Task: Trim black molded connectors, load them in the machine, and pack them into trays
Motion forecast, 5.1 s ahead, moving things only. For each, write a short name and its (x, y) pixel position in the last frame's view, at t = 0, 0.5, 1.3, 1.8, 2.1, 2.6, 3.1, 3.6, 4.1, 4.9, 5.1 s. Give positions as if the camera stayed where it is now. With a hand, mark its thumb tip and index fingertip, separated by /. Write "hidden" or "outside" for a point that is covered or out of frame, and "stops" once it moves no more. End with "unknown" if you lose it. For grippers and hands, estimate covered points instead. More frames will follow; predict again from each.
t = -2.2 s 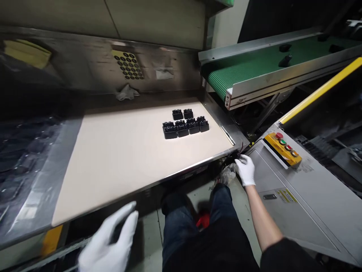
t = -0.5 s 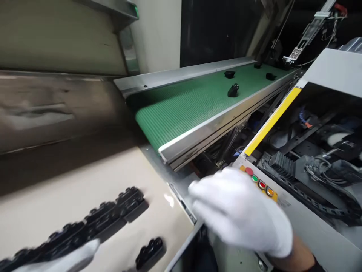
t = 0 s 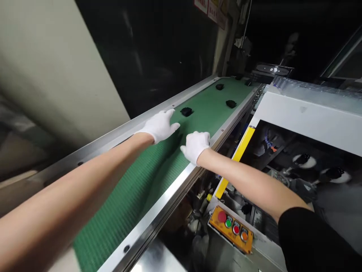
black molded connector: (187, 112) (186, 110) hidden hidden hidden hidden hidden hidden hidden outside outside
left hand: (179, 124)/(173, 110) (190, 118)/(189, 111) unknown
right hand: (181, 145)/(193, 141) (192, 143)/(190, 143) unknown

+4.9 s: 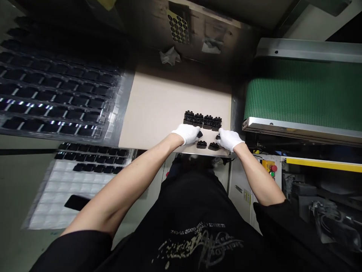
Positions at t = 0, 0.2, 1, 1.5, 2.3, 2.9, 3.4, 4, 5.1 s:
black molded connector: (218, 137) (220, 138) (241, 154) (246, 181) (225, 142) (215, 138) (214, 140) (214, 139) (214, 104)
black molded connector: (199, 134) (198, 135) (198, 153) (198, 159) (197, 135) (202, 138) (201, 138) (203, 137) (205, 100)
left hand: (198, 140)/(196, 135) (199, 139)/(198, 135) (214, 160)/(207, 146) (208, 160)/(207, 142) (196, 141)/(195, 137) (194, 140)/(197, 139) (197, 137)/(200, 129) (200, 140)/(206, 139) (202, 106)/(210, 97)

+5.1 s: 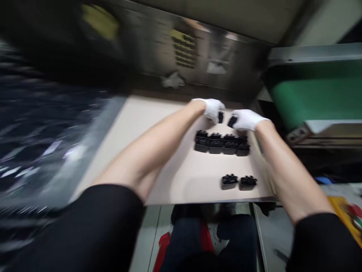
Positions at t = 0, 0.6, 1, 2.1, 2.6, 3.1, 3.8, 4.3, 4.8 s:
black molded connector: (229, 181) (229, 181) (229, 181) (229, 181) (229, 181) (229, 181) (229, 181) (227, 186) outside
black molded connector: (248, 183) (248, 183) (248, 183) (248, 183) (248, 183) (248, 183) (248, 183) (277, 202) outside
black molded connector: hidden hidden hidden outside outside outside (130, 172) (130, 172) hidden
black molded connector: hidden hidden hidden hidden hidden outside (162, 179) stops
left hand: (218, 123)/(225, 113) outside unknown
right hand: (239, 128)/(234, 121) outside outside unknown

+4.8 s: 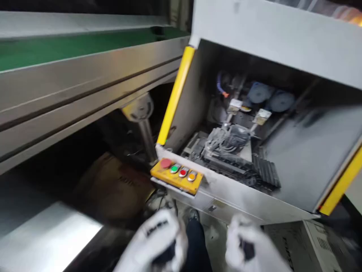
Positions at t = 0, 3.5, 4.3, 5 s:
black air blow gun: hidden (119, 249) outside hidden
right hand: (235, 231)/(244, 234) (114, 268)/(131, 230) outside unknown

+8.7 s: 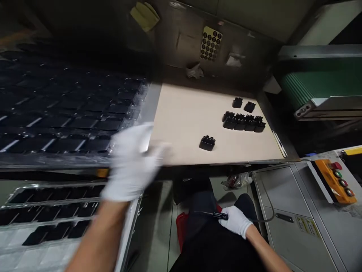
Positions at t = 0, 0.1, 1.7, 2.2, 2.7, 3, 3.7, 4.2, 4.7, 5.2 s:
black molded connector: (207, 143) (208, 142) (177, 239) (101, 238) (13, 236) (13, 237) (13, 237) hidden hidden hidden
black air blow gun: (219, 216) (221, 221) (223, 227) (222, 210) (224, 210) (221, 211) (223, 220) (240, 225) (264, 207) (287, 172)
right hand: (222, 220)/(225, 224) (224, 225)/(227, 228) (221, 230)/(229, 232) (217, 218)/(222, 216) (220, 216)/(225, 215) (217, 218)/(222, 217) (227, 226)/(226, 227) (245, 229)/(242, 230) (261, 207)/(257, 203) (283, 168)/(278, 165)

